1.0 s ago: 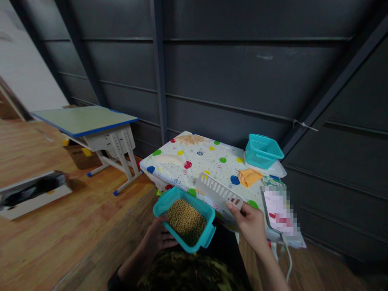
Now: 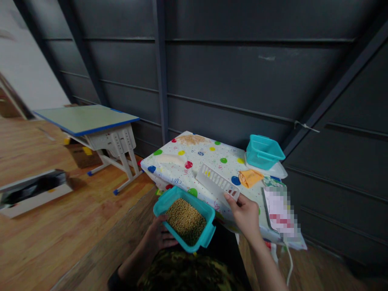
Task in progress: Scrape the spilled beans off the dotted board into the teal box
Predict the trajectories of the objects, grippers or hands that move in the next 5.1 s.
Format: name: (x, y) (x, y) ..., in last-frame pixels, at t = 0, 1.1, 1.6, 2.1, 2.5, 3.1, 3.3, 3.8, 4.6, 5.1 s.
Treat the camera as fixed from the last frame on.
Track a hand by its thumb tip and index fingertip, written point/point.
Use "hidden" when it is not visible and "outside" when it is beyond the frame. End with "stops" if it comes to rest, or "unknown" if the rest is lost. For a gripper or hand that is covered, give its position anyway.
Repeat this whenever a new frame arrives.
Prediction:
teal plastic box of beans: (184, 219) (185, 220) (185, 220) (185, 219) (184, 220) (185, 220) (185, 220) (186, 221) (187, 221) (186, 229)
white slotted plastic scraper: (217, 184) (227, 177) (224, 177) (222, 177) (219, 178) (217, 182) (216, 184) (217, 186) (231, 182) (224, 168)
left hand: (168, 217)/(171, 216) (167, 216)/(171, 217) (167, 216)/(170, 218) (166, 216)/(170, 216) (167, 216)/(171, 217) (167, 216)/(171, 217) (168, 216)/(171, 218) (168, 216)/(172, 219) (169, 216)/(174, 220) (172, 224)/(174, 225)
right hand: (227, 193)/(226, 201) (234, 186)/(232, 190) (233, 184)/(232, 188) (231, 183)/(231, 192) (229, 185)/(229, 191) (228, 189)/(226, 192) (228, 192)/(225, 194) (227, 195)/(225, 200) (235, 190)/(234, 188) (224, 178)/(226, 169)

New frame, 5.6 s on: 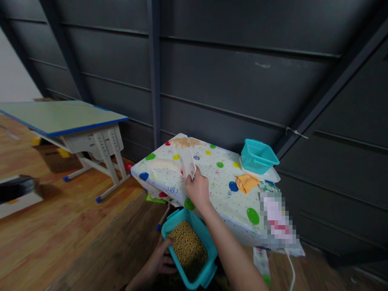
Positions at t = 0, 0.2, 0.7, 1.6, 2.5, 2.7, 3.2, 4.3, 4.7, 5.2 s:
white slotted plastic scraper: (189, 165) (186, 162) (229, 160) (230, 154) (222, 157) (221, 157) (220, 160) (221, 164) (218, 164) (215, 166)
right hand: (190, 177)/(192, 165) (189, 170)/(189, 161) (231, 169)/(232, 165) (232, 161)/(233, 158) (227, 163)/(227, 163) (226, 162)/(226, 162) (227, 165)/(226, 165) (227, 171)/(227, 171) (225, 170)/(224, 171) (222, 172)/(223, 173)

